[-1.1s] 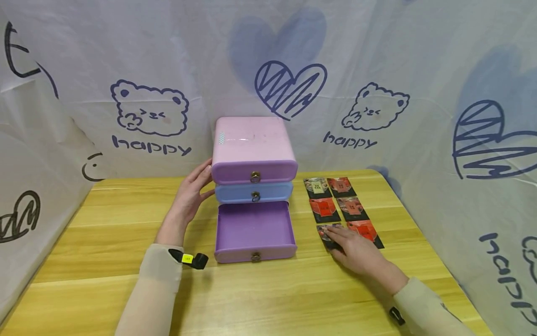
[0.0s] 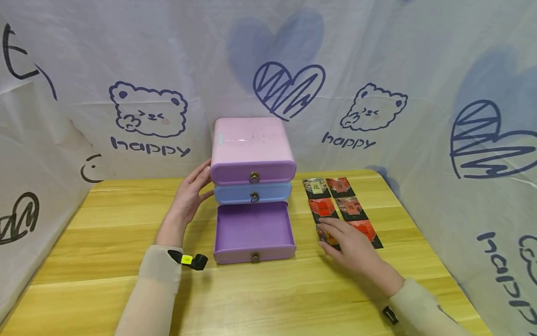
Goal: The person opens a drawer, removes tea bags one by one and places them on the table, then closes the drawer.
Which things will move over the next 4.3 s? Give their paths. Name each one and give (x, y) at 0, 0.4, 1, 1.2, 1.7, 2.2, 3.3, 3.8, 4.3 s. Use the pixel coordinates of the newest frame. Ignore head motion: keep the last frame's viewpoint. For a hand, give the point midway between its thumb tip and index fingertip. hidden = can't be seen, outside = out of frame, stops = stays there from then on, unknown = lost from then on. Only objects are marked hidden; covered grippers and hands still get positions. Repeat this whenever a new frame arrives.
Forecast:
purple plastic drawer: (254, 233) (254, 233) (254, 233) (254, 233) (254, 233) (254, 233) (254, 223) (254, 217) (251, 212)
right hand: (314, 232) (291, 235) (253, 259) (248, 265) (250, 265) (251, 260) (253, 235) (253, 224) (252, 216)

